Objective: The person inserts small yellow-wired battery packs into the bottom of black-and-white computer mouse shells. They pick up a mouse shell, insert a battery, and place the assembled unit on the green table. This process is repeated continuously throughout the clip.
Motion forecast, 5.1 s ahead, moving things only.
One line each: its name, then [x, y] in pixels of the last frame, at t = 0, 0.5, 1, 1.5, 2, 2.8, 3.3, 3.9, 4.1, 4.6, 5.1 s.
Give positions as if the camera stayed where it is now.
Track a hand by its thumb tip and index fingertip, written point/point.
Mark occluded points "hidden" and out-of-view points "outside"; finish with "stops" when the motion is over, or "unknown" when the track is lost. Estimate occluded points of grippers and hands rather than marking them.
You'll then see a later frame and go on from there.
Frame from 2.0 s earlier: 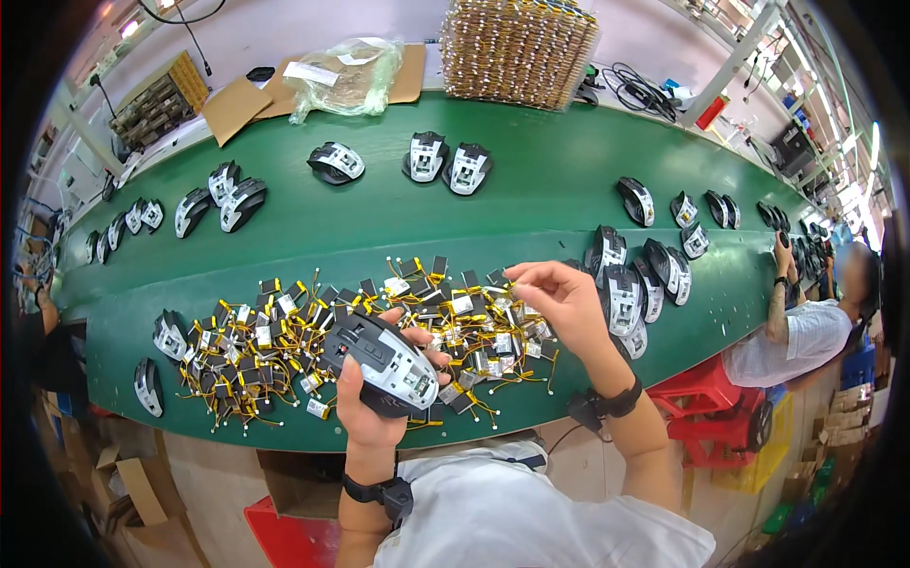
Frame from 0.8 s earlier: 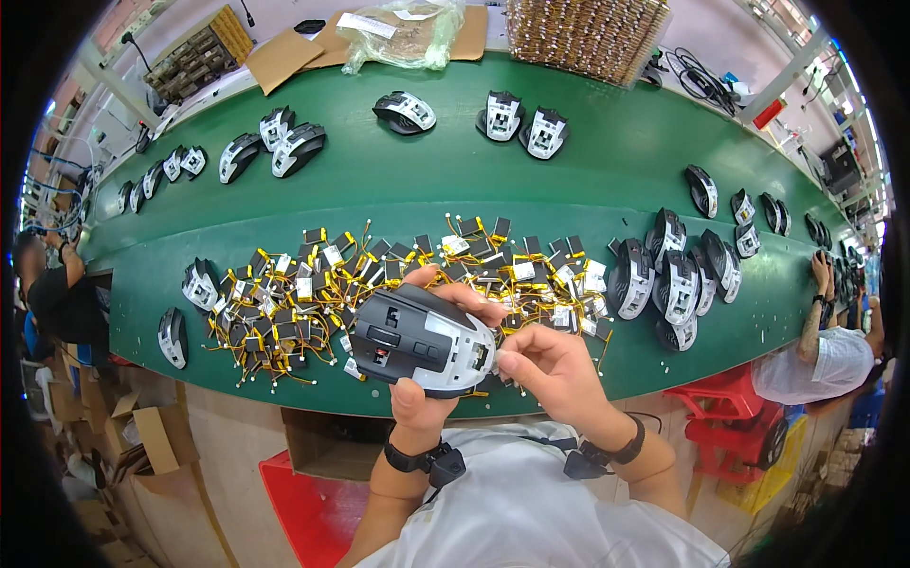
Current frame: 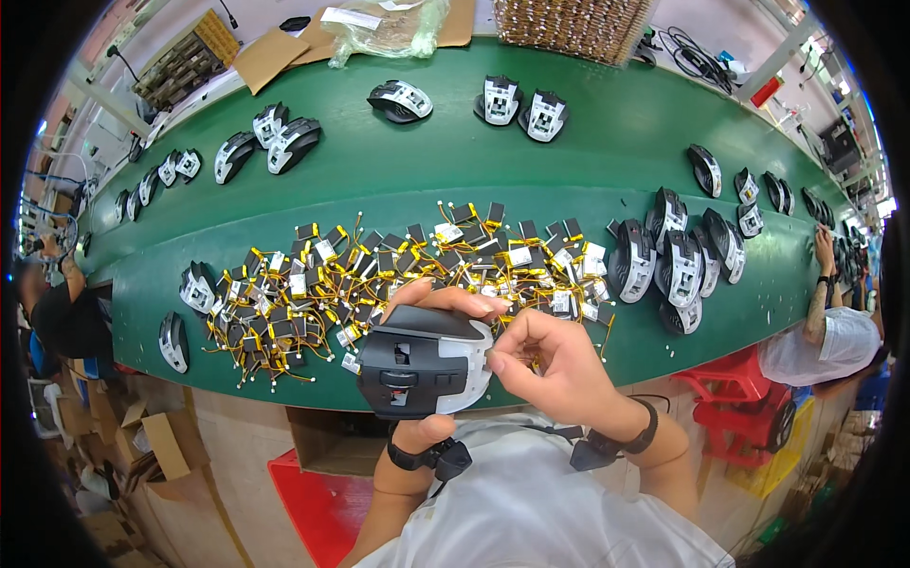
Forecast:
black-and-white mouse shell: [425, 364] [435, 356] [429, 343] [430, 332] [433, 324] [433, 326] [430, 308] [441, 309] [436, 310] [416, 316] [382, 330]
yellow-wired battery pack: hidden hidden hidden hidden [527, 300] [493, 345] [470, 332] [474, 332] [472, 324] [445, 325] [421, 337]
left hand: [441, 443]/[424, 271] [456, 431]/[439, 273] [430, 409]/[437, 267] [429, 377]/[439, 264] [396, 351]/[441, 258] [385, 355]/[437, 256] [366, 316]/[450, 253] [380, 304]/[469, 257] [372, 306]/[455, 255] [351, 312]/[423, 261] [317, 331]/[392, 268]
right hand: [491, 363]/[501, 360] [493, 361]/[501, 358] [494, 355]/[491, 359] [489, 350]/[484, 358] [532, 317]/[516, 287] [510, 340]/[518, 334] [490, 356]/[492, 335] [495, 343]/[502, 329] [494, 343]/[501, 331] [473, 360]/[462, 342] [453, 381]/[436, 352]

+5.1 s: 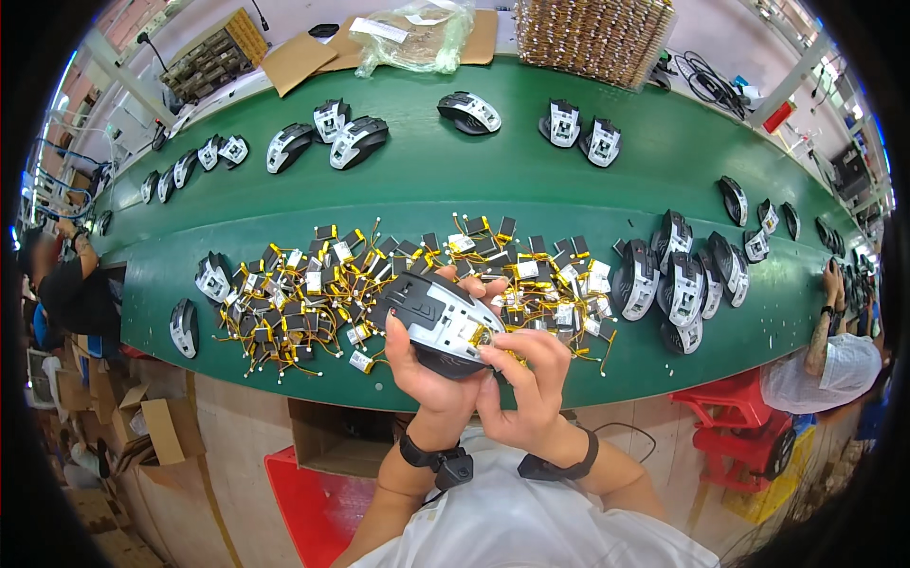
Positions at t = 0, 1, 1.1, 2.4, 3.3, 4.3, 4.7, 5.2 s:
black-and-white mouse shell: [439, 325] [409, 333] [408, 333] [388, 328] [378, 321] [366, 324] [367, 329] [662, 163]
yellow-wired battery pack: [473, 334] [441, 348] [442, 347] [434, 349] [420, 350] [411, 345] [423, 344] hidden
left hand: [380, 323]/[449, 270] [336, 336]/[423, 274] [335, 336]/[421, 274] [340, 314]/[423, 281] [329, 309]/[413, 275] [323, 308]/[404, 279] [342, 332]/[406, 275] [417, 366]/[428, 297]
right hand: [497, 375]/[490, 347] [477, 380]/[480, 350] [474, 381]/[478, 349] [457, 381]/[444, 366] [463, 390]/[433, 367] [446, 378]/[423, 355] [404, 393]/[416, 290] [654, 168]/[682, 175]

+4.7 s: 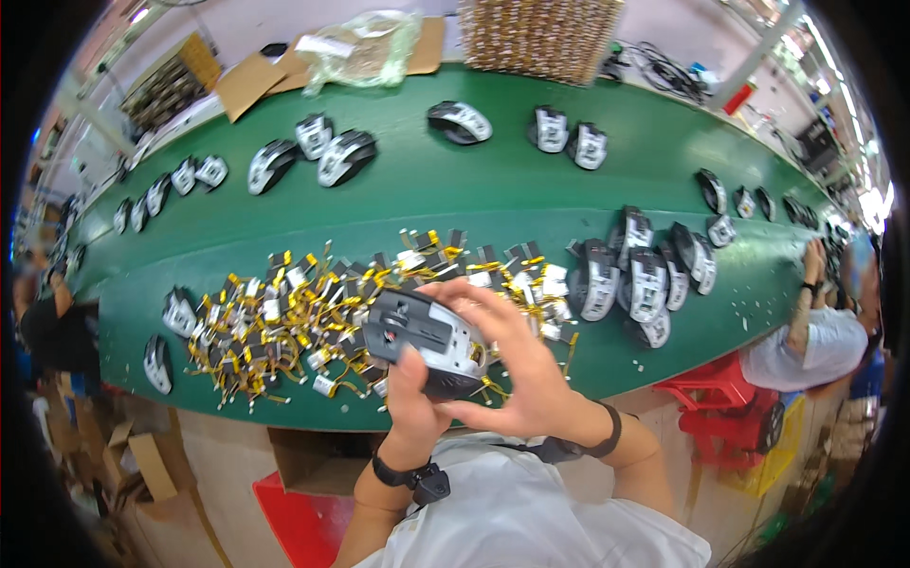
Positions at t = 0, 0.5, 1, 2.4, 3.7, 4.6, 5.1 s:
black-and-white mouse shell: [425, 342] [658, 163] [648, 184] stops
black-and-white mouse shell: [587, 145] [587, 145] [585, 147] [363, 336] [350, 398] [344, 392] [332, 348]
left hand: [398, 349]/[442, 287] [466, 373]/[466, 306] [411, 387]/[421, 338] [311, 334]/[365, 277] [351, 474]/[296, 320] [326, 458]/[314, 312] [276, 352]/[332, 288]
right hand: [453, 402]/[464, 300] [637, 168]/[661, 172] [581, 145]/[586, 129] [461, 299]/[457, 303] [399, 377]/[411, 374] [395, 387]/[407, 403] [440, 382]/[431, 357]

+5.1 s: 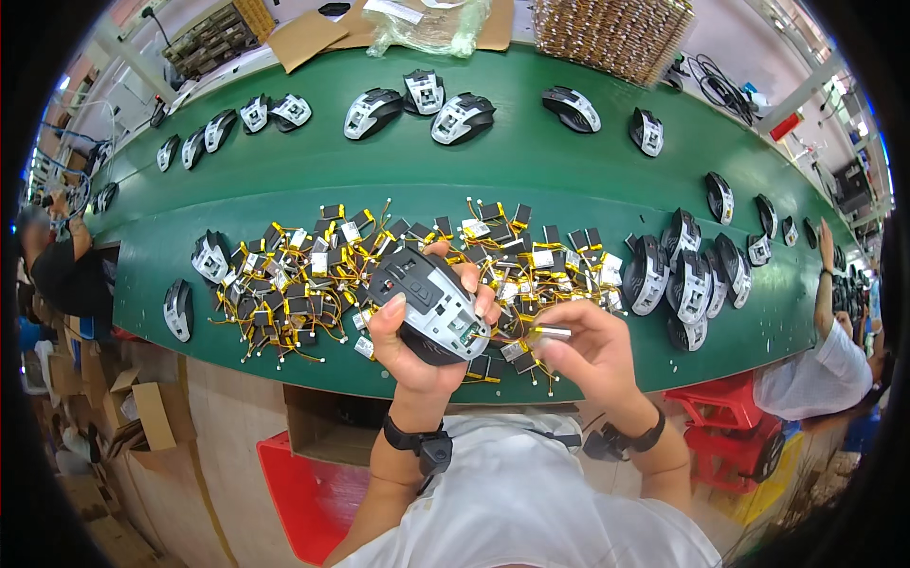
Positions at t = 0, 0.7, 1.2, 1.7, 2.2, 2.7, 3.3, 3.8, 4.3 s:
black-and-white mouse shell: [429, 305] [444, 308] [451, 338] [445, 336] [461, 306] [452, 306] [443, 305] stops
yellow-wired battery pack: [550, 332] [505, 341] [506, 341] [494, 339] [490, 344] [483, 335] [479, 324] [482, 324] [474, 323]
left hand: [385, 303]/[445, 243] [422, 321]/[458, 241] [457, 397]/[444, 261] [435, 372]/[436, 263] [415, 295]/[491, 254] [403, 299]/[476, 259] [397, 303]/[461, 249] [404, 318]/[455, 254] [386, 299]/[452, 250]
right hand: [544, 348]/[537, 324] [510, 344]/[507, 319] [528, 329]/[524, 321] [497, 346]/[507, 337] [503, 363]/[508, 346] [507, 360]/[507, 336] [498, 335]/[509, 325] [489, 335]/[505, 320] [492, 368]/[484, 339]

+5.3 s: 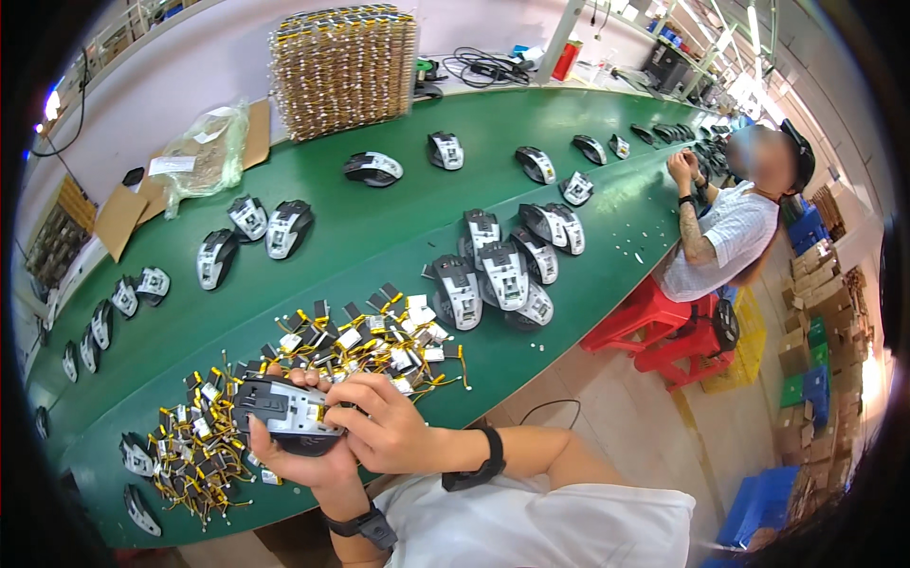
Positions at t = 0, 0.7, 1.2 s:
yellow-wired battery pack: [317, 413] [339, 426] [339, 429]
left hand: [251, 421]/[275, 368] [261, 441]/[293, 369] [263, 441]/[302, 364]
right hand: [352, 424]/[334, 414] [360, 444]/[357, 433] [359, 435]/[374, 413]

